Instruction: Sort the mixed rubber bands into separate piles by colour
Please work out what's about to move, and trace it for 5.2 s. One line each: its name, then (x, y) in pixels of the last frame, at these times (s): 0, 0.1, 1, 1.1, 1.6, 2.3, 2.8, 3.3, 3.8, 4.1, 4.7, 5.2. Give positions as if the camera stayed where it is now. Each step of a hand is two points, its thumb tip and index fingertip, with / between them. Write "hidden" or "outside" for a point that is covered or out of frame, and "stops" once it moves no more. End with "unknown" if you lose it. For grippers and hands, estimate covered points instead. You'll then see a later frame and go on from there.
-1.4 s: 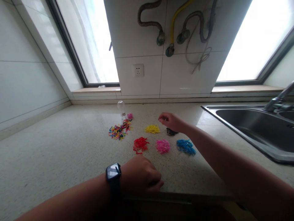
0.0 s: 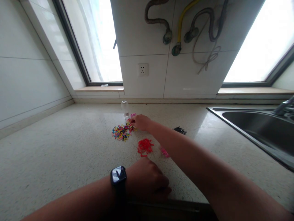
pink rubber band: (131, 122) (130, 121) (171, 124) (175, 127) (173, 129) (172, 129) (173, 127) (173, 128) (173, 129) (170, 134) (168, 142) hidden
right hand: (132, 125)/(132, 125) (131, 125)/(131, 125) (173, 124)/(171, 124) (177, 126)/(175, 125) (174, 129)/(173, 129) (174, 129)/(173, 129) (175, 128)/(175, 128) (175, 129)/(175, 128) (174, 129)/(173, 129) (172, 135)/(170, 136) (170, 141)/(168, 143) (177, 131)/(176, 132)

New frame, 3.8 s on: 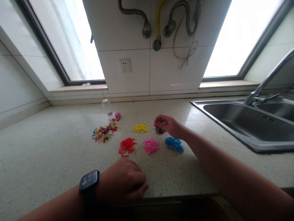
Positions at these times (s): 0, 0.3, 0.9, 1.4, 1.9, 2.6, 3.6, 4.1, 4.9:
pink rubber band: (154, 125) (151, 130) (150, 138) hidden hidden hidden hidden hidden hidden
red rubber band: hidden hidden hidden hidden hidden hidden (100, 130) (101, 127) (128, 135)
left hand: (145, 187)/(135, 190) (145, 187)/(136, 190) (145, 187)/(135, 190) (145, 187)/(135, 189) (142, 180)/(132, 184) (105, 128)/(104, 131) (98, 132)/(102, 129) (100, 128)/(101, 127) (123, 133)/(127, 137)
right hand: (155, 125)/(155, 125) (153, 131)/(152, 132) (151, 137)/(150, 139) (159, 126)/(158, 128) (165, 119)/(164, 122) (165, 121)/(164, 123) stops

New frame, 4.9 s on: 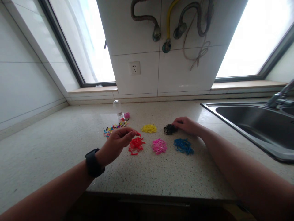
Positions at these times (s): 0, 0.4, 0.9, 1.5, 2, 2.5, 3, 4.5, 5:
red rubber band: (138, 134) (139, 136) (138, 136) (138, 135) (138, 134) (138, 135) (138, 135) (135, 144) hidden
left hand: (134, 132)/(137, 136) (135, 134)/(138, 139) (137, 134)/(137, 142) (136, 133)/(136, 143) (136, 133)/(135, 143) (136, 133)/(135, 143) (136, 134)/(135, 144) (135, 146)/(127, 152) (135, 150)/(127, 154)

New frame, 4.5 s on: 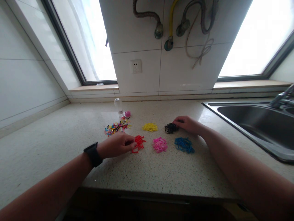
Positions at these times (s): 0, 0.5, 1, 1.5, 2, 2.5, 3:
left hand: (135, 145)/(128, 149) (136, 148)/(127, 151) (133, 152)/(130, 151) (134, 150)/(132, 147) (131, 150)/(127, 144) (134, 149)/(128, 147) (151, 175)/(138, 171)

